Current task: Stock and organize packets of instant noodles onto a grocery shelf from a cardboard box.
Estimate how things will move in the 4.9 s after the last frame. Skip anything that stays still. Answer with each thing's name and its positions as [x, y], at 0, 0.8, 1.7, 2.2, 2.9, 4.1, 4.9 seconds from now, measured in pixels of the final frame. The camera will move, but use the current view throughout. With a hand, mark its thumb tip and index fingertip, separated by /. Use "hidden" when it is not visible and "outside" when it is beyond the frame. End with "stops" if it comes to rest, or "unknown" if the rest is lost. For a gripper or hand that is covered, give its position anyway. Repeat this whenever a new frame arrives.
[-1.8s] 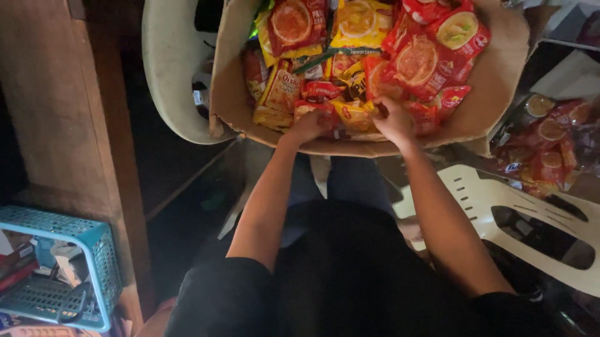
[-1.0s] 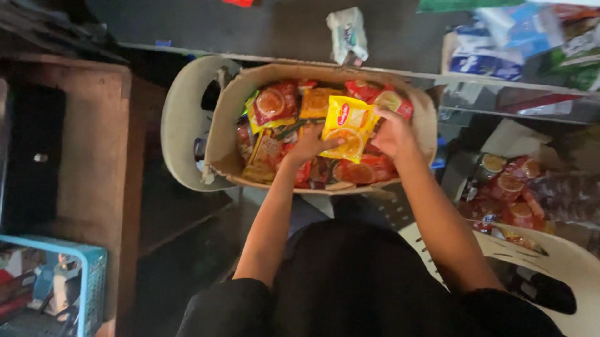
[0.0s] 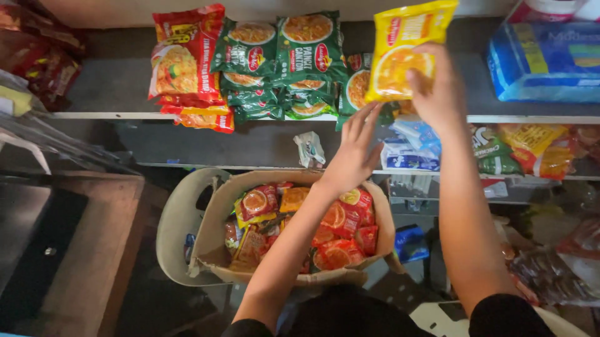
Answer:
yellow noodle packet: [249, 217] [249, 217] [249, 217] [249, 217] [249, 217] [279, 217] [320, 196]
left hand: [382, 149]/[379, 105] [354, 171]/[363, 149] [278, 256]/[282, 247] [266, 259]/[268, 246] [281, 254]/[281, 248] [286, 234]/[289, 223] [288, 204]/[318, 193]
right hand: [414, 69]/[426, 41] [388, 142]/[384, 136] [298, 265]/[298, 250] [277, 260]/[268, 247] [292, 275]/[289, 265] [325, 228]/[324, 225] [353, 178]/[348, 175]

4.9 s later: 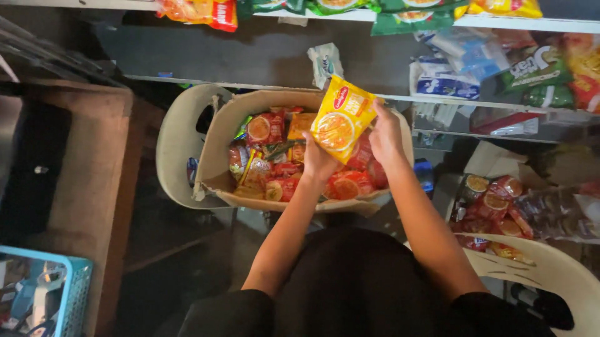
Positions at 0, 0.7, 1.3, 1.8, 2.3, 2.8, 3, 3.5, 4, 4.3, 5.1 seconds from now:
yellow noodle packet: [343, 120] outside outside outside stops
red pancit canton packet: [264, 128] [264, 128] [264, 128] [264, 128] [264, 128] [264, 128] [264, 128] [277, 142] [252, 147] [247, 148] [334, 168]
left hand: [302, 130]/[335, 118] [465, 45]/[479, 28] [456, 9]/outside [384, 118]/[382, 85] [321, 197]/[315, 177] [306, 194]/[305, 177] [305, 178]/[305, 170] [297, 188]/[302, 183] [279, 167]/[297, 178] [274, 164]/[275, 165] [343, 180]/[330, 147]
right hand: [379, 101]/[372, 97] outside outside [392, 96]/[385, 87] [326, 185]/[320, 178] [306, 191]/[300, 181] [308, 181]/[303, 170] [318, 168]/[308, 159] [297, 184]/[294, 177] [310, 181]/[305, 179] [364, 139]/[361, 133]

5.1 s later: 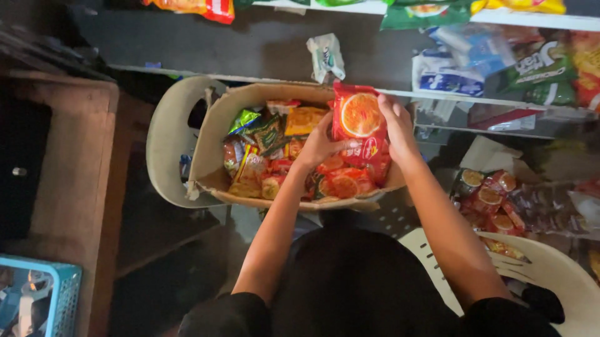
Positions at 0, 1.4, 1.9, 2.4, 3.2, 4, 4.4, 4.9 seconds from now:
red pancit canton packet: [361, 124] [397, 104] [399, 106] [450, 99] outside outside stops
red pancit canton packet: [364, 116] [364, 116] [364, 116] [364, 116] [364, 116] [364, 116] [364, 116] [357, 141]
left hand: [358, 144]/[344, 110] [355, 135]/[351, 122] [355, 136]/[343, 128] [365, 118]/[361, 106] outside [377, 82]/[401, 53] [350, 175]/[351, 146] [335, 191]/[331, 191]
right hand: [381, 101]/[377, 95] [410, 105]/[401, 98] [412, 106]/[403, 102] [457, 105]/[458, 94] outside [475, 39]/[470, 26] [384, 152]/[378, 144] [364, 158]/[381, 126]

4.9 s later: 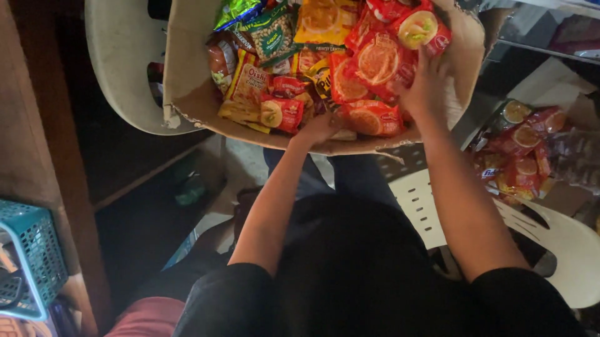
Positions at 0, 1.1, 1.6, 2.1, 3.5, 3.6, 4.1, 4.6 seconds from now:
left hand: [342, 123]/[335, 121] [512, 35]/outside unknown
right hand: [386, 86]/[421, 42] outside unknown

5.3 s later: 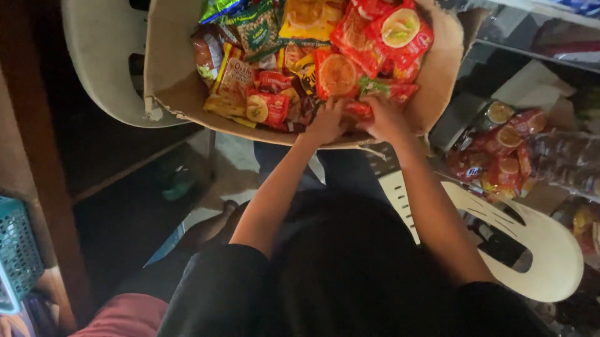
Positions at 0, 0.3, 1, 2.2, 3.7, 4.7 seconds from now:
orange pancit canton packet: [358, 110] [364, 103] [385, 85] [405, 42] outside hidden
left hand: [348, 124]/[348, 97] [348, 112]/[325, 84] [350, 86]/[355, 85] [349, 24]/[356, 43] outside unknown
right hand: [358, 124]/[361, 98] [376, 90]/[381, 87] [433, 66]/[423, 66] [436, 59]/[429, 60] outside unknown

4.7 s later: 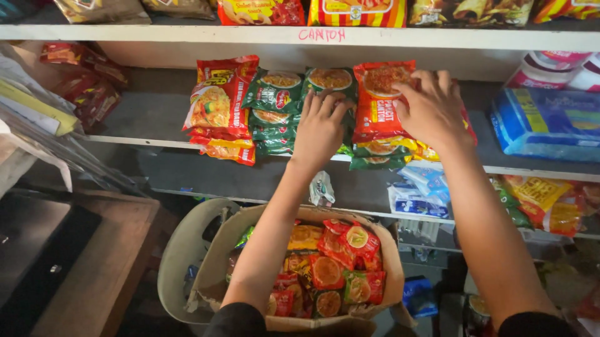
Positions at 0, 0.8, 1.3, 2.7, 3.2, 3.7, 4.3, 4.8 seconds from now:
orange pancit canton packet: [384, 99] hidden hidden hidden hidden [385, 121] stops
orange pancit canton packet: [327, 272] [327, 272] [327, 272] [310, 265] [316, 240] [326, 240] [544, 166] [490, 149]
left hand: [336, 123]/[348, 104] [331, 278]/[333, 264] [331, 317]/[331, 311] [289, 257]/[306, 255] [282, 247]/[300, 233] [319, 250]/[319, 222] [443, 247]/[457, 212] [456, 222]/[475, 190]
right hand: [397, 104]/[396, 86] [327, 262]/[320, 258] [336, 315]/[327, 296] [328, 282]/[309, 276] [326, 238]/[334, 230] [347, 236]/[371, 205] [546, 184]/[582, 171] [508, 154]/[515, 140]

